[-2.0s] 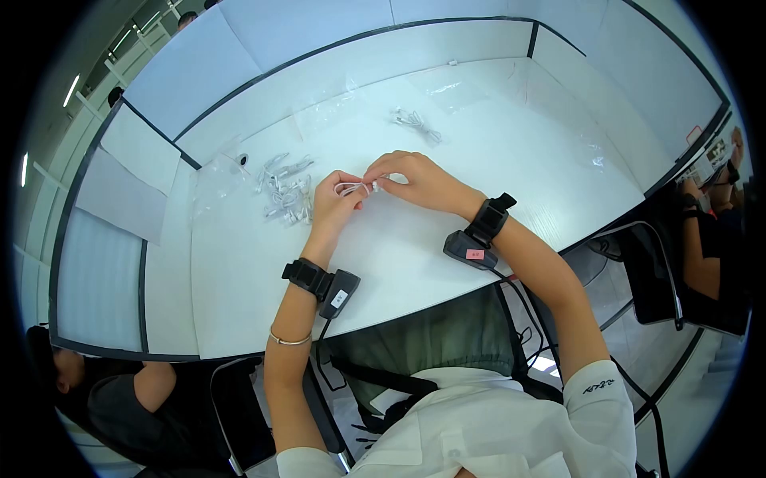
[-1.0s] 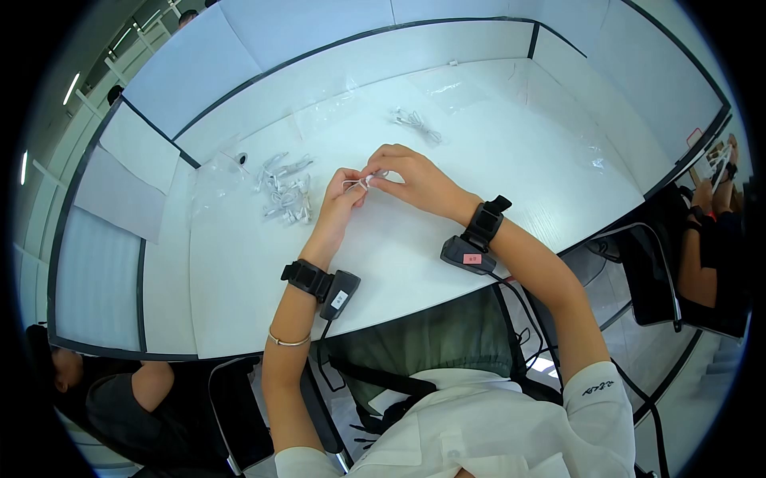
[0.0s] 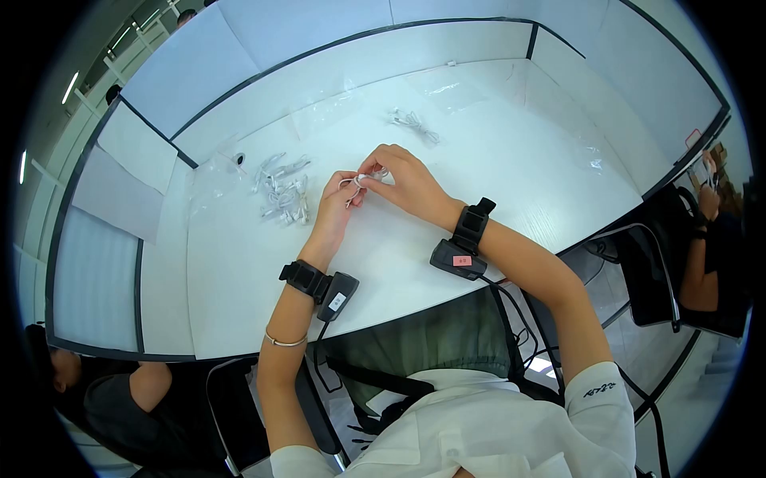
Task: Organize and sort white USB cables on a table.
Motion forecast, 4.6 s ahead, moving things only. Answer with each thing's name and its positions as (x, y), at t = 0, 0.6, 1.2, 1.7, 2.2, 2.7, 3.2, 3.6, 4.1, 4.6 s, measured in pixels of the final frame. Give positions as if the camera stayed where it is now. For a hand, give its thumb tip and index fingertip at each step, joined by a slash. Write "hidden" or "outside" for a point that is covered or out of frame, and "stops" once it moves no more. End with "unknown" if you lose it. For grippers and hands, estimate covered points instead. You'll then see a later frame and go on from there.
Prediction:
right hand: (366, 182)/(372, 175) (367, 190)/(366, 176) (368, 187)/(364, 178) (370, 184)/(363, 173) (369, 184)/(362, 172) (371, 182)/(363, 173) (373, 180)/(363, 172) (373, 178)/(368, 173) (374, 176)/(361, 158) (374, 173)/(371, 161)

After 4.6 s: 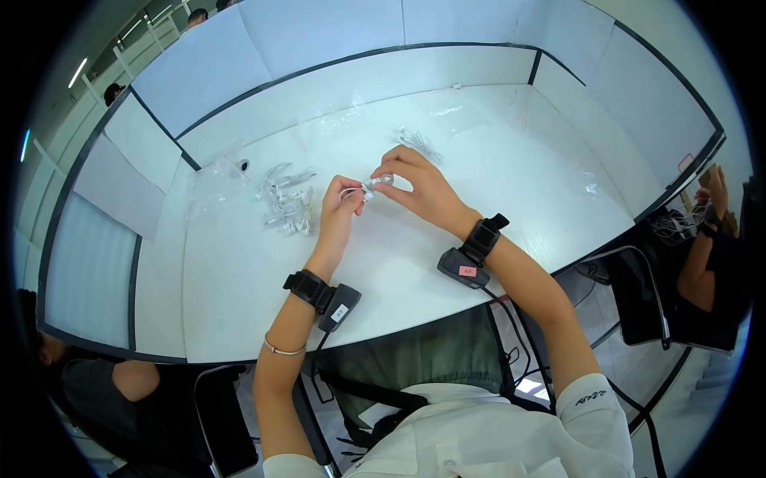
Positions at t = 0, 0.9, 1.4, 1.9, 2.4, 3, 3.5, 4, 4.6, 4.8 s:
right hand: (382, 189)/(380, 177) (376, 189)/(381, 185) (377, 186)/(382, 184) (372, 197)/(373, 185) (370, 199)/(379, 190) (374, 198)/(370, 188) stops

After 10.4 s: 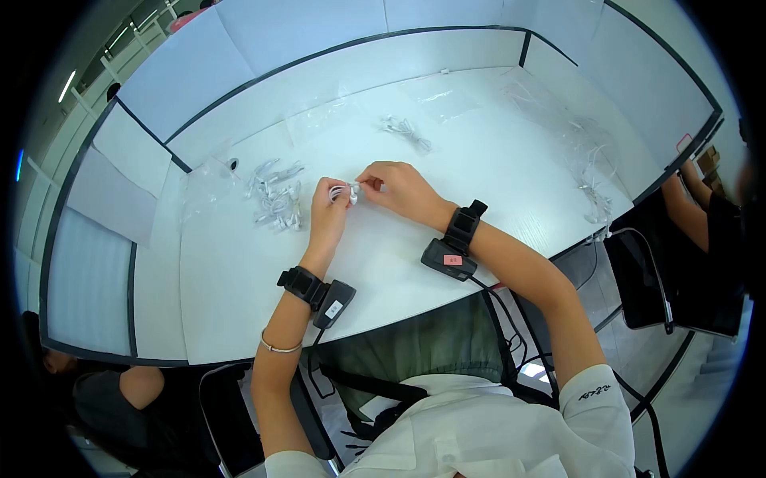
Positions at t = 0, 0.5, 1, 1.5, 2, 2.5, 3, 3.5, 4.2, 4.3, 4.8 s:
bundled white USB cable: (353, 189) (353, 188) (348, 186) (350, 187) (350, 188) (351, 187) (342, 177) (343, 174) (347, 169) stops
left hand: (347, 188)/(348, 188) (345, 186)/(346, 188) (341, 181)/(342, 184) (342, 184)/(343, 185) (343, 184)/(344, 186) (344, 188)/(346, 185) (334, 177)/(334, 178) (336, 175)/(336, 174) (338, 175)/(338, 171) (338, 175)/(338, 171) (345, 175)/(341, 172)
right hand: (367, 189)/(363, 182) (366, 188)/(363, 181) (365, 188)/(360, 182) (363, 194)/(362, 184) (365, 193)/(364, 186) (367, 189)/(365, 184) (354, 190)/(363, 188) (352, 181)/(352, 201) (352, 178)/(351, 195) (352, 180)/(350, 197) (356, 179)/(356, 191)

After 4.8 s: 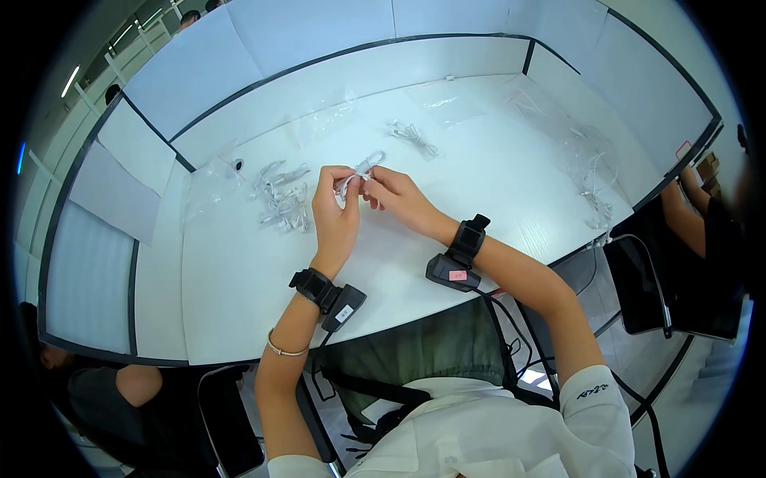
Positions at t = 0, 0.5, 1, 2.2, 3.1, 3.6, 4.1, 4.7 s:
right hand: (366, 183)/(365, 195) (365, 185)/(365, 181) (371, 173)/(363, 165) (361, 188)/(358, 170) (362, 188)/(363, 172) stops

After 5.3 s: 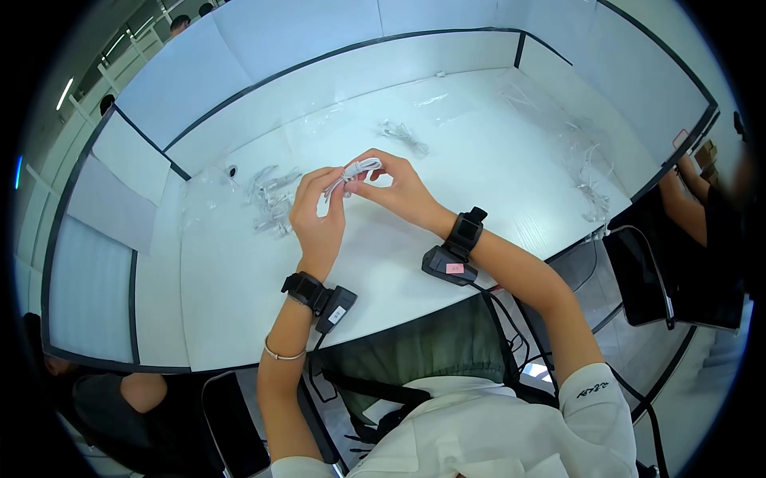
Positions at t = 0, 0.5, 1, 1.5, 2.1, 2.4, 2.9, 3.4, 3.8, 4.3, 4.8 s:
right hand: (350, 188)/(349, 176) (349, 194)/(345, 179) (350, 193)/(348, 197) (353, 188)/(345, 198) (349, 191)/(352, 205) (347, 194)/(351, 209) (350, 198)/(355, 212) (351, 191)/(362, 211) (353, 183)/(352, 197) (357, 183)/(350, 187) (354, 185)/(347, 186)

